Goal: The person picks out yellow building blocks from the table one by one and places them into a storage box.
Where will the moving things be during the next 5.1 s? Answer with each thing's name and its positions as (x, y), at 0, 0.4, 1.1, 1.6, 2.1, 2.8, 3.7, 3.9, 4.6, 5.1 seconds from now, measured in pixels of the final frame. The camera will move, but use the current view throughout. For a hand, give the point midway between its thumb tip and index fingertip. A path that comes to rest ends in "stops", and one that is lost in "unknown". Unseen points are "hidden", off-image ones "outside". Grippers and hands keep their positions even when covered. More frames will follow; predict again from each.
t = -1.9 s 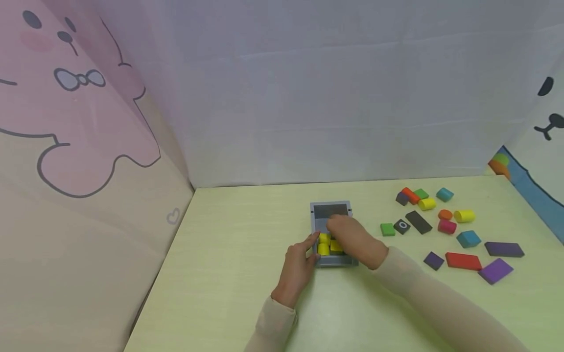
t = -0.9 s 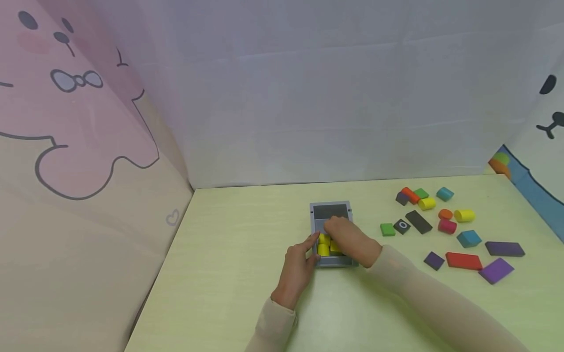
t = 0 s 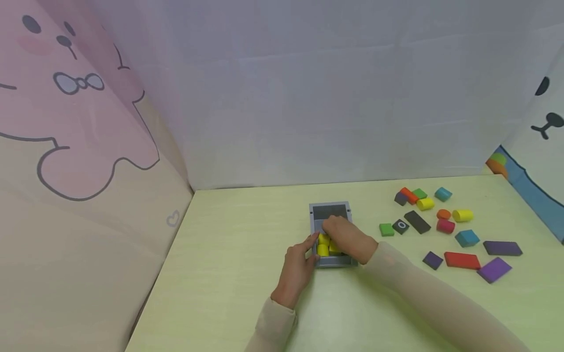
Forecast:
yellow cylinder block: (426, 204) (426, 204) (426, 204) (426, 204) (426, 204) hidden (420, 203) (421, 202) (421, 204) (410, 200)
right hand: (328, 236) (329, 232) (338, 219) (355, 209) (375, 204) (405, 196) (419, 201) (421, 202) (423, 203) (408, 198)

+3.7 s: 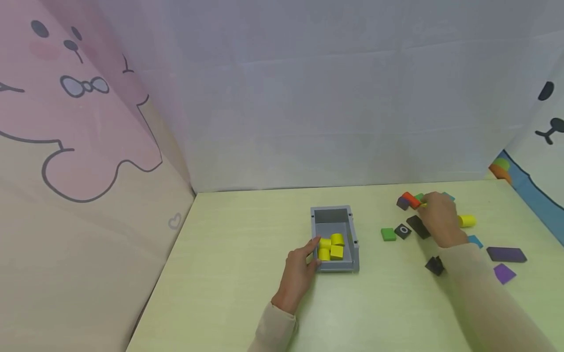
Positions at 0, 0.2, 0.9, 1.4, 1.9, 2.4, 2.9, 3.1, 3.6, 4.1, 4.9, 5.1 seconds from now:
yellow cylinder block: (423, 207) (424, 207) (424, 208) (413, 204) (393, 203) (357, 207) (334, 221) (329, 224) (326, 228) (325, 232) stops
right hand: (422, 205) (424, 207) (426, 207) (410, 202) (389, 203) (353, 209) (329, 222) (326, 226) (321, 229) stops

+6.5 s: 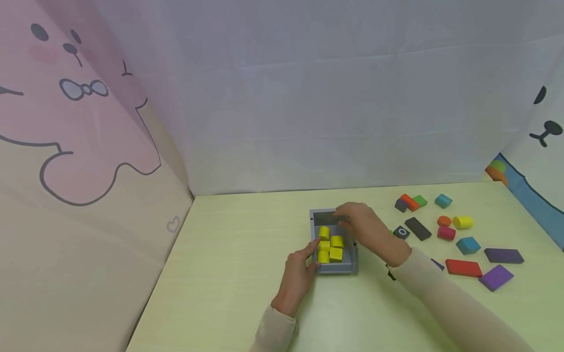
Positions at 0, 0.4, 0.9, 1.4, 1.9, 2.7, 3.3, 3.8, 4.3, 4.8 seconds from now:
yellow cylinder block: (463, 222) (463, 222) (463, 222) (463, 222) (463, 222) (463, 222) (463, 222) (460, 221) (460, 222) (453, 211)
right hand: (337, 221) (352, 216) (370, 213) (389, 212) (408, 212) (443, 210) (462, 217) (458, 222) (462, 222) (452, 213)

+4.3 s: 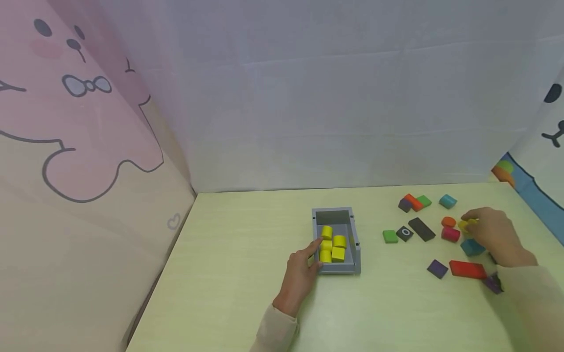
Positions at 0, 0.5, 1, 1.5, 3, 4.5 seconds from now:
yellow cylinder block: (466, 225) (459, 213) (433, 209) (401, 213) (340, 220) (335, 229)
right hand: (468, 224) (458, 214) (428, 212) (397, 216) (337, 223) (334, 234)

